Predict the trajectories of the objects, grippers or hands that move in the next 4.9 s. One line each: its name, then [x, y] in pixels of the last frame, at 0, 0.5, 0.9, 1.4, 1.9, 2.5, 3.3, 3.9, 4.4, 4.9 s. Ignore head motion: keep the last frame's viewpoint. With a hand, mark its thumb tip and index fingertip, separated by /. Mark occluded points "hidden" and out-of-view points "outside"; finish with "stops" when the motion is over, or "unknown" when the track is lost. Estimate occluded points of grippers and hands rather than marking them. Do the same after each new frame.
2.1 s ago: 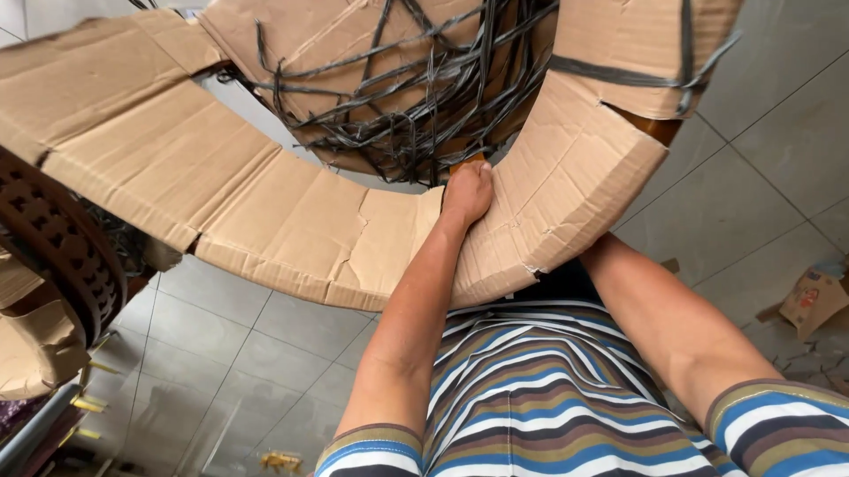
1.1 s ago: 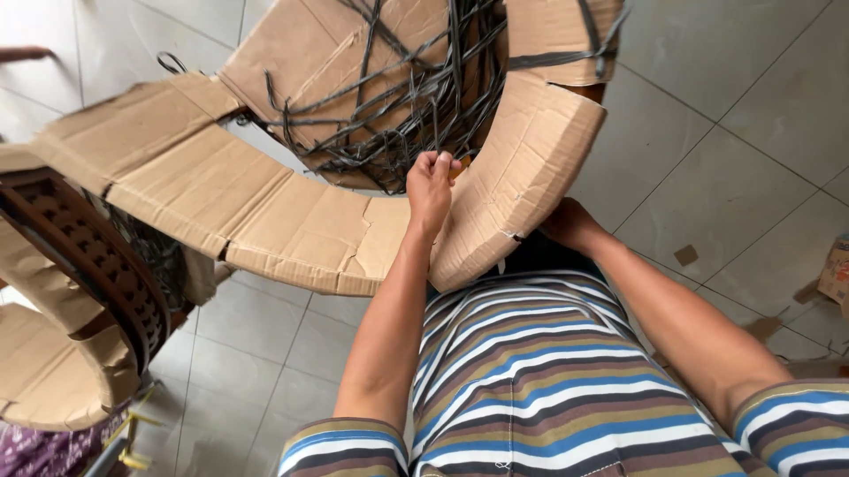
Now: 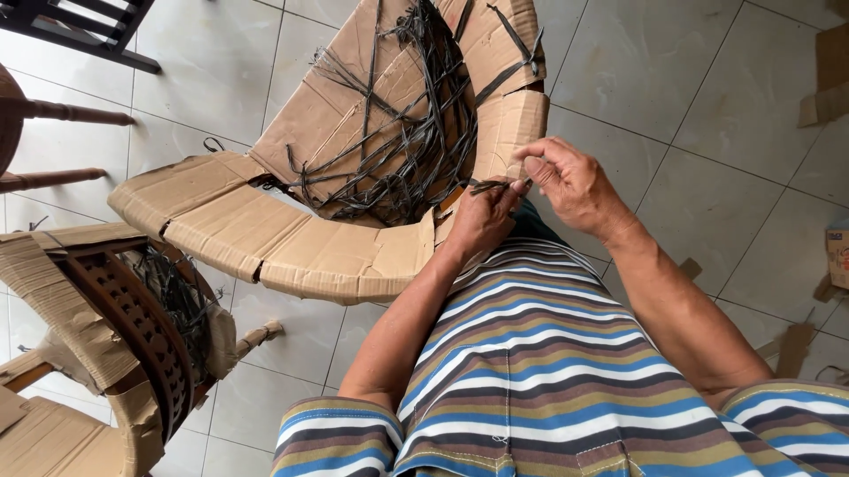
dark gray plastic twine strip: [501, 184] [523, 182] [539, 184] [512, 179] [500, 176] [498, 193] [502, 187] stops
left hand: [526, 179]/[520, 204] [521, 175]/[515, 203] [518, 175]/[517, 189] [512, 176]/[502, 194] [502, 153]/[504, 185] [505, 213]/[499, 189] [492, 203]/[504, 179] [500, 198]/[500, 189] [502, 192]/[499, 189] [497, 185]/[500, 204]
right hand: [524, 158]/[514, 157] [545, 171]/[550, 192] [593, 178]/[596, 205] [514, 194]/[514, 161] [510, 193]/[508, 193] [504, 188]/[496, 194] [512, 179]/[509, 193] [511, 180]/[510, 194] [518, 174]/[518, 189] [520, 177]/[518, 185]

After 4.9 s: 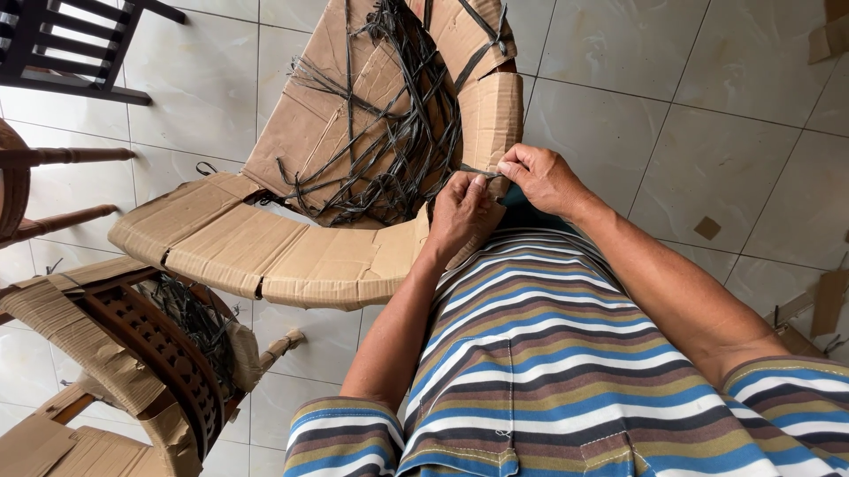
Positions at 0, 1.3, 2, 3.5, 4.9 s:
dark gray plastic twine strip: [488, 175] [505, 179] [518, 176] [485, 156] [493, 154]
left hand: [479, 175]/[484, 193] [491, 178]/[478, 173] [502, 163]/[505, 181] [501, 169]/[501, 177] [498, 178]/[487, 156]
right hand: [502, 163]/[501, 171] [534, 172]/[533, 176] [567, 173]/[569, 182] [522, 172]/[520, 175] [504, 165]/[500, 161]

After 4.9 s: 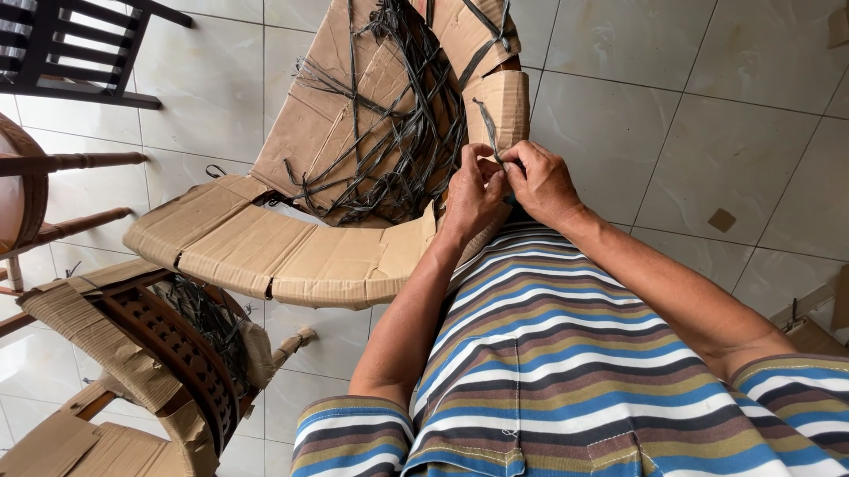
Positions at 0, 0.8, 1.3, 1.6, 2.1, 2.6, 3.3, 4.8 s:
dark gray plastic twine strip: [496, 152] [490, 162] [493, 161] [494, 164] [504, 175] [497, 179] stops
left hand: [502, 176]/[491, 155] [498, 178]/[496, 153] [506, 184]/[499, 171] [503, 186]/[498, 178] [499, 188]/[493, 188] [443, 209]/[433, 200] [350, 276]/[312, 306] [343, 282]/[306, 309]
right hand: [508, 163]/[504, 159] [507, 173]/[505, 176] [505, 170]/[501, 177] [507, 169]/[504, 174] [518, 156]/[529, 165] [582, 138]/[577, 138] [491, 70]/[480, 70] [422, 103]/[425, 99]

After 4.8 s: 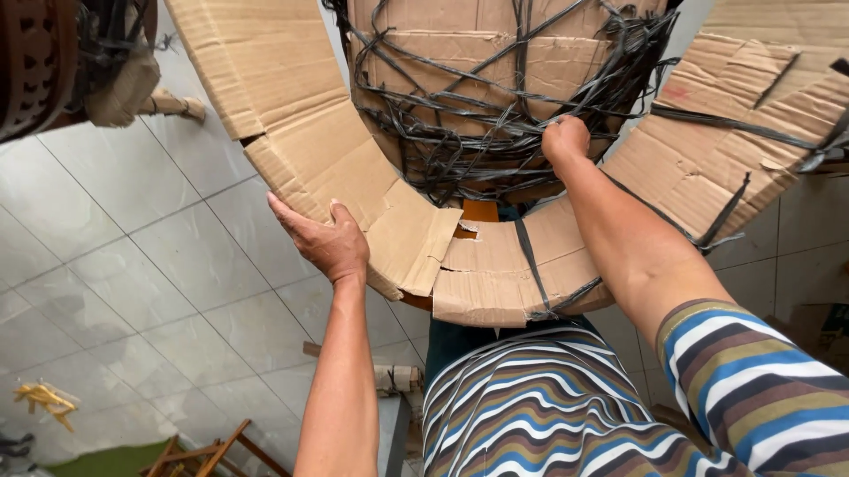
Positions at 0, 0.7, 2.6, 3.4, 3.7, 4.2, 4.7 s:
dark gray plastic twine strip: [564, 114] [657, 178] [732, 393] [544, 200] [546, 184] [548, 179] [634, 305]
left hand: [334, 207]/[271, 194] [343, 203]/[272, 190] [511, 249]/[503, 244] [557, 207]/[543, 203] [560, 196]/[550, 200] [560, 186]/[561, 198] [587, 248]/[585, 256]
right hand: [554, 127]/[556, 124] [673, 183]/[687, 141] outside [573, 253]/[572, 241] [564, 257]/[560, 249] [580, 268]/[578, 265] [645, 319]/[647, 300]

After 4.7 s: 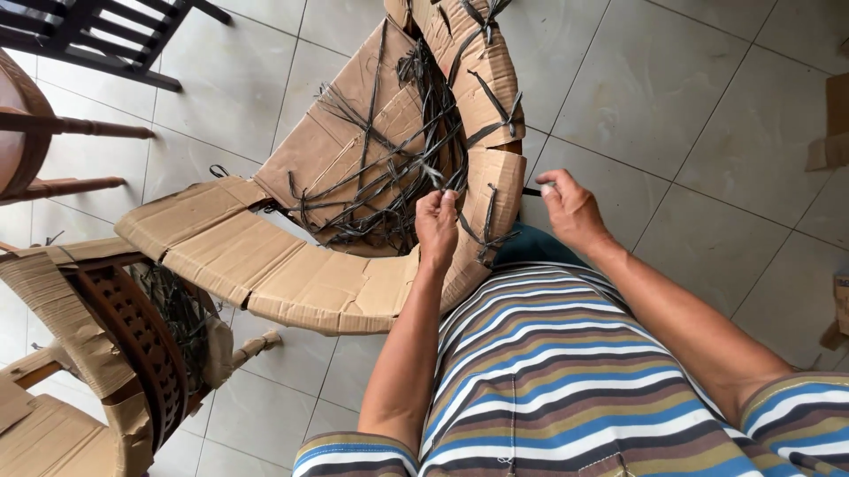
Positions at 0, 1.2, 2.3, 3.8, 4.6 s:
dark gray plastic twine strip: [525, 191] [485, 199] [514, 188] [503, 195] [507, 196]
left hand: [448, 190]/[457, 195] [481, 221]/[479, 219] [509, 193]/[509, 187] [494, 177]/[496, 189] [507, 183]/[506, 192]
right hand: [550, 191]/[539, 179] [489, 202]/[484, 192] [521, 189]/[518, 185] [525, 195]/[523, 195] [535, 197]/[516, 188]

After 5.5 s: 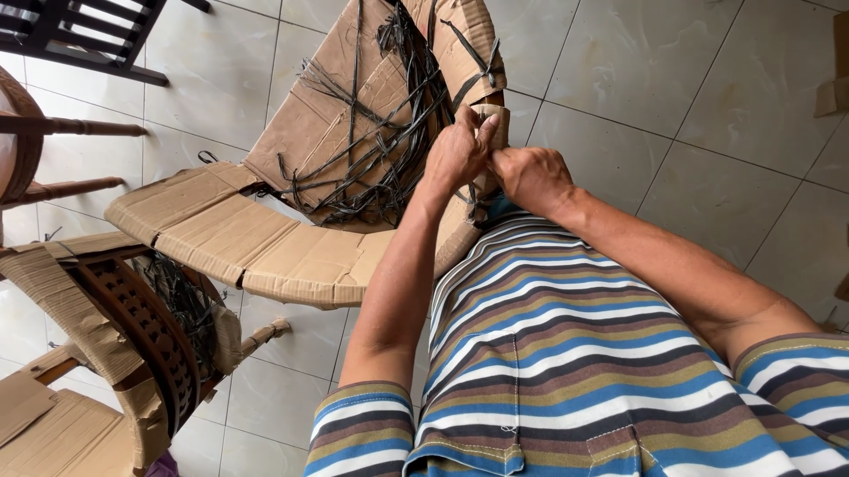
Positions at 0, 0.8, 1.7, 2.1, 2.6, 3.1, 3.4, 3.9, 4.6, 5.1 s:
dark gray plastic twine strip: [483, 143] [483, 159] [502, 154] [476, 147] [482, 152] [485, 144] [469, 142] [482, 143] [475, 132] [476, 128]
left hand: [500, 115]/[480, 128] [481, 178]/[472, 148] [503, 163]/[499, 161] [470, 152]/[474, 153] [473, 146]/[475, 150] [482, 144]/[490, 148] [497, 163]/[494, 173] [485, 142]/[493, 160] [482, 130]/[490, 144] [482, 129]/[487, 147]
right hand: [499, 162]/[505, 169] [493, 161]/[492, 169] [503, 134]/[496, 138] [511, 132]/[495, 140] [498, 170]/[490, 146] [489, 151]/[501, 169] [467, 144]/[478, 159] [501, 138]/[505, 142] [496, 153]/[494, 136] [494, 152]/[493, 149]

